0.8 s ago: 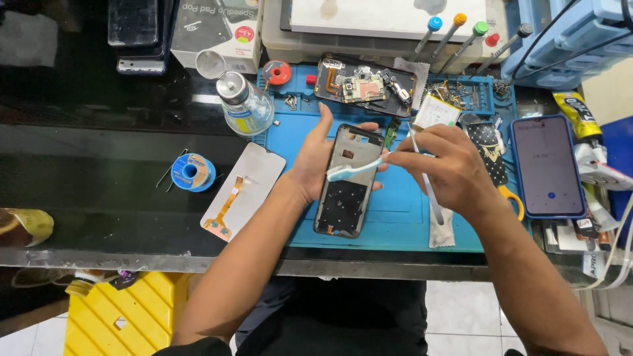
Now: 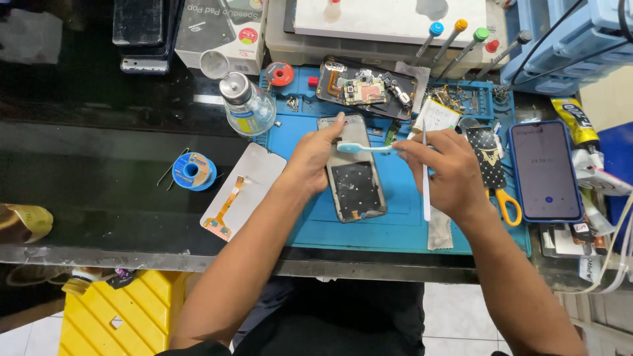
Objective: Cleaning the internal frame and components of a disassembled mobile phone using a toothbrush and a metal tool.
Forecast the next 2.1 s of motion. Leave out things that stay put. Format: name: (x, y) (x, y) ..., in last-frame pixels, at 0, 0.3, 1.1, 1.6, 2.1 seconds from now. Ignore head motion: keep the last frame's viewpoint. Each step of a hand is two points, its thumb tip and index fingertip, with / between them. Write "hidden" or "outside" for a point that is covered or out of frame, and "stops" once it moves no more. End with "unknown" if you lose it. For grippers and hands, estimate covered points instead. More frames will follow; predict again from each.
gray and black phone frame: (352, 168) (353, 168) (329, 166) stops
light blue and white toothbrush: (385, 148) (405, 137) (415, 154) (426, 147) (469, 151)
slim metal pry tool: (426, 177) (440, 173) (446, 179) (430, 181) (430, 181)
left hand: (347, 115)/(357, 126) (354, 158)/(324, 110) (315, 169)/(301, 138) (316, 182)/(304, 137) (307, 172)/(309, 151)
right hand: (406, 152)/(399, 149) (421, 146)/(416, 138) (448, 160)/(428, 152) (457, 155)/(457, 142) (504, 151)/(487, 157)

